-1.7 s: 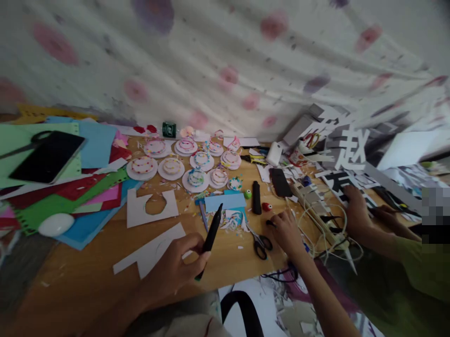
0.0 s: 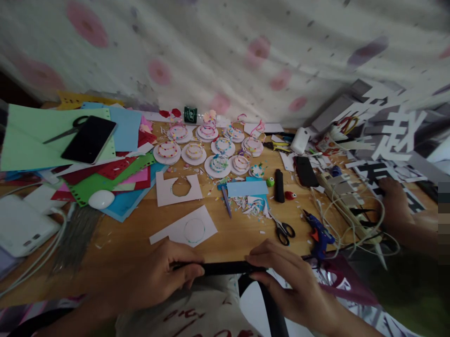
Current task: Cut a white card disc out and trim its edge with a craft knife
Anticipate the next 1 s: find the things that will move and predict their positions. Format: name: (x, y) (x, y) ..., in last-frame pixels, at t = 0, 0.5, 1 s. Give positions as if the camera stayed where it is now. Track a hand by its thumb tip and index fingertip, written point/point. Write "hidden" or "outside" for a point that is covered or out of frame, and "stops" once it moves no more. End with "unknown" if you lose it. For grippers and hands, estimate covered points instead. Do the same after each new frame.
black marker pen: (217, 269) (223, 275) (237, 305)
black marker cap: (255, 268) (251, 275) (263, 307)
left hand: (202, 267)/(192, 290) (213, 274)/(209, 286) unknown
right hand: (256, 272)/(247, 266) (246, 289)/(236, 268) (272, 322)/(255, 316)

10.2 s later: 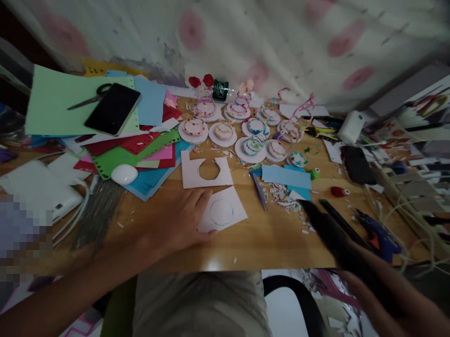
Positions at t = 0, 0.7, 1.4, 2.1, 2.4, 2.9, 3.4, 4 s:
black craft knife: (346, 253) (264, 224) (255, 223) (256, 225) (259, 228) (260, 237) (261, 244) (260, 248)
left hand: (212, 225)/(213, 191) (224, 224)/(228, 189) stops
right hand: (346, 273)/(339, 246) (268, 234)/(259, 214) (261, 234)/(248, 208) (264, 234)/(248, 207) (266, 238)/(252, 211) (262, 247)/(255, 219) (263, 254)/(256, 225) (262, 260)/(256, 229)

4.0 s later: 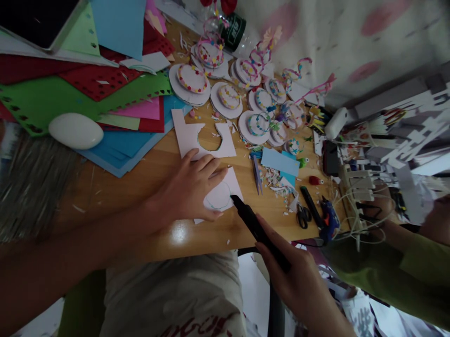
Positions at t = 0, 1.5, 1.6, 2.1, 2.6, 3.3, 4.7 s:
black craft knife: (261, 234) (312, 239) (310, 238) (265, 251) (250, 249) (249, 248) (237, 248)
white card with a drawn circle: (219, 194) (219, 207) (215, 205) (219, 214) (224, 205) stops
left hand: (221, 208)/(227, 170) (214, 220)/(224, 192) (208, 222)/(222, 179) (205, 236)/(215, 190) (215, 233)/(221, 189) (216, 235)/(218, 190) (219, 234)/(220, 188)
right hand: (261, 245)/(256, 215) (310, 253)/(310, 225) (306, 253)/(307, 224) (265, 261)/(258, 227) (255, 262)/(245, 229) (254, 260)/(244, 228) (244, 267)/(239, 236)

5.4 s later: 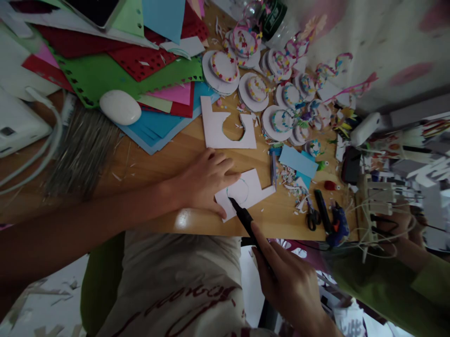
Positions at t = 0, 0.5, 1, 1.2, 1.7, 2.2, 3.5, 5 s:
white card with a drawn circle: (240, 193) (240, 192) (238, 194) (239, 194) (239, 195) (239, 196) (234, 199) (234, 203)
left hand: (227, 218)/(237, 177) (232, 217)/(238, 177) (228, 215)/(241, 176) (227, 216)/(242, 176) (227, 216)/(241, 176) (226, 217)/(241, 177) (214, 215)/(238, 182) (213, 221)/(242, 185)
right hand: (258, 251)/(253, 224) (261, 250)/(249, 224) (270, 253)/(264, 227) (263, 250)/(255, 225) (266, 248)/(253, 224) (267, 246)/(257, 223) (272, 246)/(252, 224) (270, 252)/(252, 229)

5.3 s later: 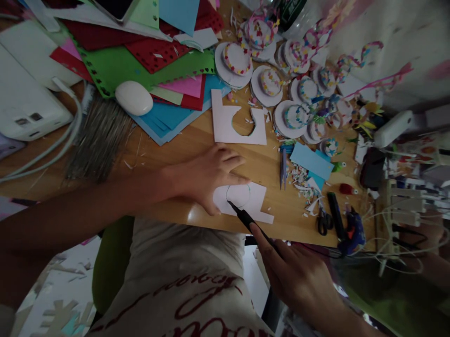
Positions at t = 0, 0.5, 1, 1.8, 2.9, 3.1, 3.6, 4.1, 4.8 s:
black craft knife: (257, 228) (262, 233) (270, 237) (275, 226) (277, 222) (273, 227) (264, 226) (256, 220) (260, 222)
white card with a drawn circle: (240, 198) (240, 199) (240, 200) (239, 198) (239, 197) (243, 199) (248, 199) (246, 196) (245, 190)
left hand: (218, 216)/(248, 182) (218, 216)/(248, 183) (216, 216)/(248, 184) (215, 213)/(248, 182) (212, 211)/(248, 183) (220, 205)/(246, 176) (247, 222)/(236, 183) (246, 220)/(232, 173) (247, 218)/(230, 170)
right hand: (277, 252)/(253, 226) (286, 254)/(258, 228) (294, 255)/(261, 230) (300, 240)/(267, 225) (298, 231)/(266, 219) (297, 235)/(267, 219) (274, 245)/(263, 224) (266, 231)/(266, 231) (272, 234)/(267, 230)

